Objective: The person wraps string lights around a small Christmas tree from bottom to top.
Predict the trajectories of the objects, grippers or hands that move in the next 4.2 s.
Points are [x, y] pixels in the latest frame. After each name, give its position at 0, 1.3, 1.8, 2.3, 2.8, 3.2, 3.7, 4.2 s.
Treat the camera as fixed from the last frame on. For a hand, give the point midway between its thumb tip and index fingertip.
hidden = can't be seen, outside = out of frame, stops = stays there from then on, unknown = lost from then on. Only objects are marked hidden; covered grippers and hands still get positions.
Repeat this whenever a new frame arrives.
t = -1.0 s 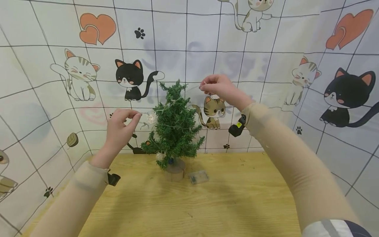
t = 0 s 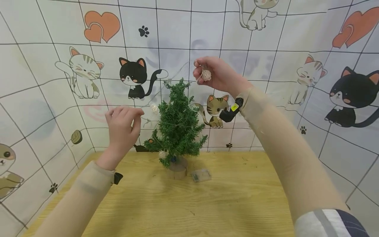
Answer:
string lights with white woven balls: [174, 109] [176, 109] [178, 109] [180, 109] [180, 110] [180, 111] [181, 114] [182, 117]
left hand: [142, 112] [156, 102] [161, 105] [164, 114] [160, 110] [159, 113] [163, 123] [189, 143]
right hand: [200, 65] [193, 73] [199, 81] [208, 82] [218, 74] [220, 81] [223, 99] [213, 116]

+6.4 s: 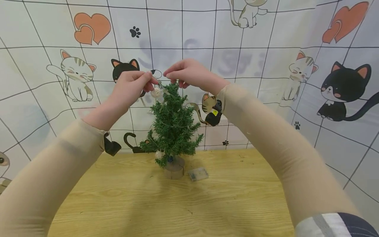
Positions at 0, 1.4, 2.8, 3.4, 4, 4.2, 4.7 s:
left hand: [157, 79] [157, 75] [173, 109] [180, 127] [188, 137] [190, 140] [191, 146]
right hand: [167, 76] [160, 76] [177, 78] [181, 79] [186, 79] [189, 80] [186, 99]

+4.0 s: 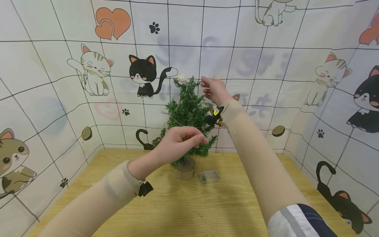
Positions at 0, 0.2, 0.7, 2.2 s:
left hand: [206, 140] [208, 144] [209, 150] [205, 157]
right hand: [204, 78] [207, 79] [203, 98] [206, 107]

